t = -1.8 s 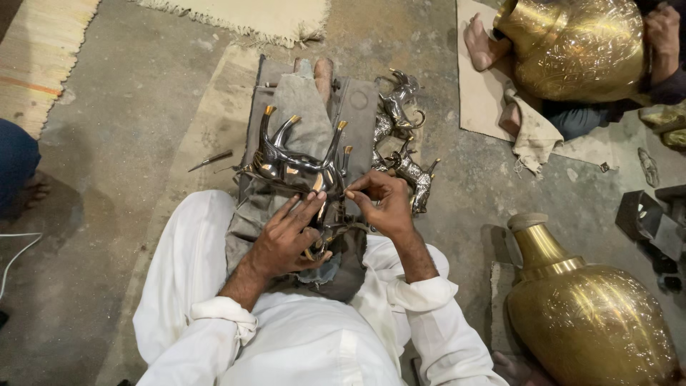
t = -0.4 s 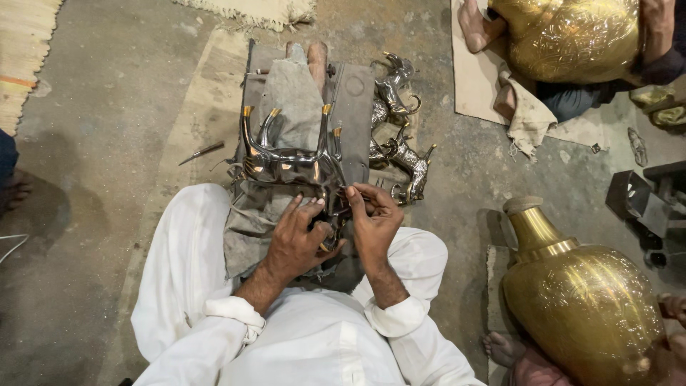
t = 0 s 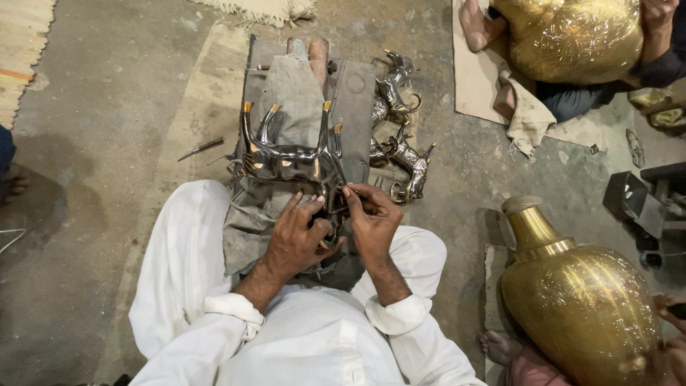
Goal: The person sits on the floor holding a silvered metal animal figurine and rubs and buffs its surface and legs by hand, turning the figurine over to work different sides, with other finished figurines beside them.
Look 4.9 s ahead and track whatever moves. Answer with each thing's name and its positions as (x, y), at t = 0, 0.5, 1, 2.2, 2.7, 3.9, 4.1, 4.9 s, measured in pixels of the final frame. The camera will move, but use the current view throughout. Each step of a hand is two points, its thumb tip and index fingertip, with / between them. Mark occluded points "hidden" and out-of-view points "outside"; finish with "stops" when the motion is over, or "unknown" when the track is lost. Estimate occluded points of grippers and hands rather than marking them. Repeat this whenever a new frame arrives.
small thin metal hand tool: (342, 187) (342, 191) (346, 195) (341, 186) (340, 185) (341, 195) (342, 195) (361, 156)
right hand: (348, 192)/(350, 186) (346, 195)/(347, 188) (349, 202)/(350, 196) (347, 189)/(350, 182) (348, 188)/(349, 182) (345, 197)/(345, 191) (348, 200)/(346, 193) (346, 164)/(358, 148)

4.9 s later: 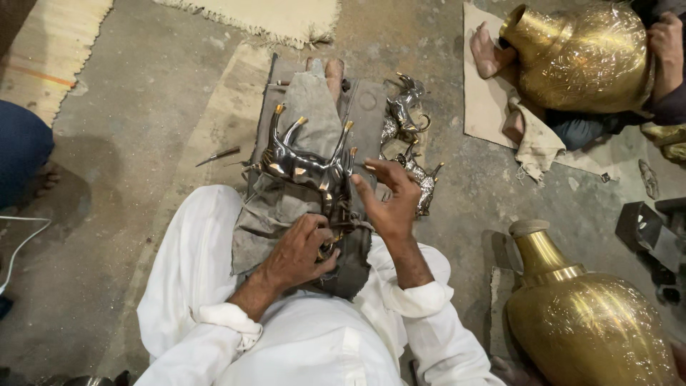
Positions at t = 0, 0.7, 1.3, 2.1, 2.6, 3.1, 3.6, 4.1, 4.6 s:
silvered horned animal figurine with gold hooves: (314, 173) (363, 189) (356, 202) (338, 210) stops
small thin metal hand tool: (369, 167) hidden hidden (350, 216) (351, 216) (352, 220) (351, 221) (351, 226) (350, 217)
left hand: (335, 252)/(328, 234) (368, 273)/(372, 246) (375, 149)/(379, 173) (355, 152)/(366, 177) stops
right hand: (354, 175)/(366, 159) (342, 191)/(355, 174) (348, 194)/(341, 197) (351, 223)/(351, 212) (352, 219)/(352, 211) (359, 222)/(357, 216) (357, 225)/(357, 220) (357, 230)/(358, 225) (353, 219)/(353, 210)

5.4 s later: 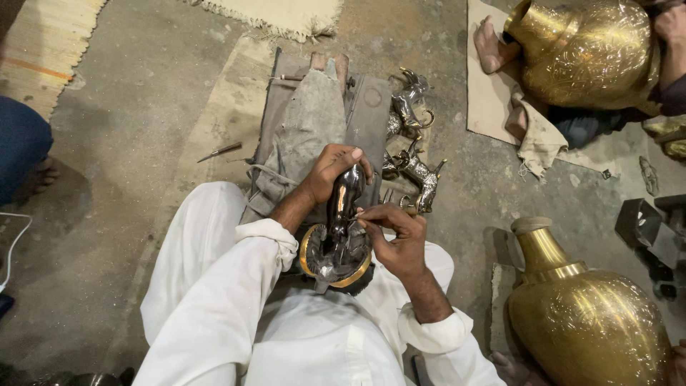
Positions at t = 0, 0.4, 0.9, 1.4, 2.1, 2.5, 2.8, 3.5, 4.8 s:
silvered horned animal figurine with gold hooves: (342, 207) (344, 205) (339, 213) (340, 205) (329, 172) stops
small thin metal hand tool: (357, 219) (362, 220) hidden hidden (387, 174) (350, 190) (350, 187) (351, 191) (353, 207)
left hand: (361, 150)/(372, 173) (359, 148)/(371, 173) (364, 162)/(372, 173) (330, 179)/(337, 168) (303, 150)/(305, 135) (294, 141)/(306, 131) (296, 141)/(308, 131) (293, 141)/(307, 130) (286, 148)/(301, 132)
right hand: (362, 219)/(362, 214) (371, 227)/(372, 225) (348, 243)/(326, 246) (355, 233)/(349, 230) (388, 180)/(391, 171) (354, 191)/(355, 185) (354, 189)/(355, 183) (357, 192)/(354, 186) (357, 207)/(357, 203)

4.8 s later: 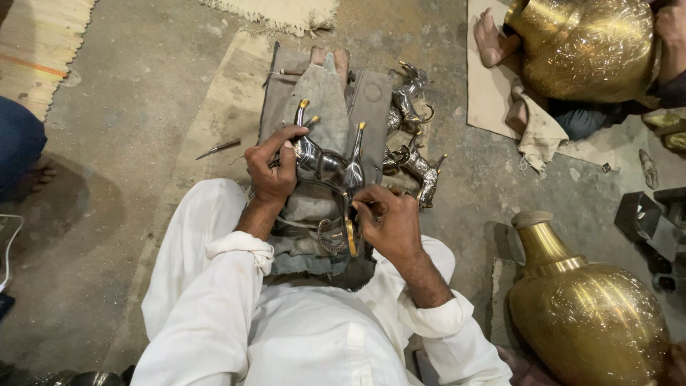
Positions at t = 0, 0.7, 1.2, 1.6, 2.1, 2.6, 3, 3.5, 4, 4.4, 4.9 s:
silvered horned animal figurine with gold hooves: (330, 169) (328, 168) (328, 166) (328, 167) (329, 168) (329, 170) (328, 169) (328, 170) (326, 168) (327, 169) (384, 174)
small thin metal hand tool: (354, 204) (355, 193) (346, 181) (349, 182) (350, 188) (352, 193) (353, 201) (352, 209) (364, 198) (373, 210) (468, 238)
left hand: (286, 144)/(301, 128) (282, 142)/(297, 127) (284, 140)/(300, 125) (285, 141)/(299, 124) (284, 142)/(300, 126) (284, 144)/(299, 128) (282, 145)/(297, 129) (281, 146)/(296, 130) (280, 142)/(293, 127) (281, 139)/(296, 124) (344, 193)/(339, 179)
right hand: (358, 203)/(358, 199) (362, 195)/(361, 189) (350, 185)/(349, 177) (356, 184)/(352, 179) (355, 188)/(353, 183) (357, 194)/(358, 189) (358, 201)/(358, 196) (357, 210)/(358, 205) (373, 198)/(372, 196) (304, 230)/(332, 242) (482, 187)/(467, 220)

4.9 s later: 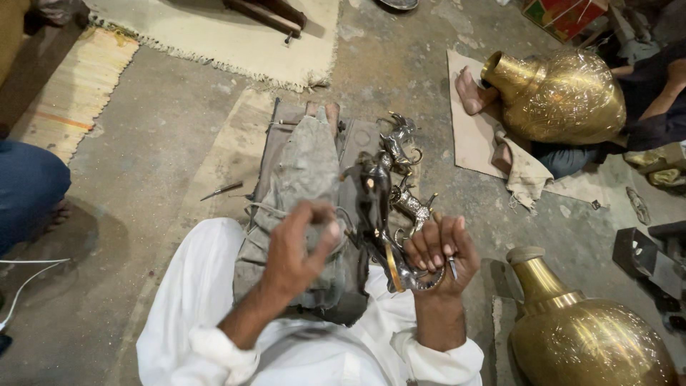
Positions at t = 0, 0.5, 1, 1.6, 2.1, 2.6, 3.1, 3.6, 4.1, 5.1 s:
silvered horned animal figurine with gold hooves: (373, 209) (363, 226) (380, 224) (362, 265) (339, 253) (332, 248) (339, 244) (341, 246) (342, 246) (345, 255)
small thin metal hand tool: (452, 268) hidden hidden (385, 309) (365, 251) (333, 205) (341, 196) (342, 200) (340, 204) (348, 223)
left hand: (335, 226)/(331, 214) (355, 268)/(340, 268) (345, 233)/(334, 232) (357, 231)/(358, 223) (337, 199)/(325, 195) (332, 194)/(330, 179) (344, 185)/(343, 150) (345, 187)/(346, 149) (342, 185)/(342, 149) (345, 207)/(340, 169)
right hand: (462, 220)/(450, 251) (414, 253)/(398, 271) (388, 238)/(421, 197) (347, 293)/(380, 260) (380, 250)/(384, 237) (337, 209)/(337, 201) (342, 199)/(342, 189) (345, 202)/(343, 195) (345, 205)/(344, 201) (353, 223)/(353, 220)

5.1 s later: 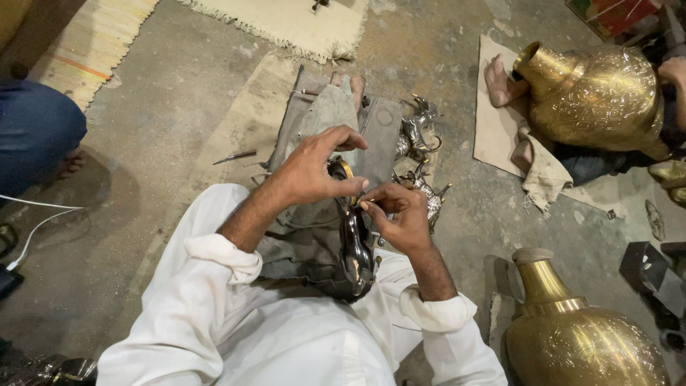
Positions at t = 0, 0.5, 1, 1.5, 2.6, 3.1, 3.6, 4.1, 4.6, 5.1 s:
silvered horned animal figurine with gold hooves: (355, 234) (359, 245) (361, 250) (361, 251) (345, 237) (340, 236) (339, 235) (340, 234) (341, 236) (350, 247)
small thin metal hand tool: (360, 203) (366, 219) (372, 227) (366, 232) (362, 196) (348, 191) (346, 193) (348, 200) (351, 209) (361, 227)
left hand: (360, 185)/(359, 146) (369, 204)/(363, 165) (370, 210)/(362, 171) (370, 210)/(359, 171) (356, 199)/(367, 145) (347, 195)/(358, 140) (342, 190)/(356, 137) (343, 190)/(354, 137) (341, 195)/(351, 141) (350, 211)/(340, 189)
right hand: (365, 204)/(365, 200) (370, 220)/(370, 217) (372, 229)/(374, 225) (374, 236)/(372, 231) (365, 200)/(367, 195) (350, 193)/(348, 185) (349, 193)/(347, 188) (356, 202)/(353, 198) (354, 209)/(354, 205) (367, 231)/(368, 224)

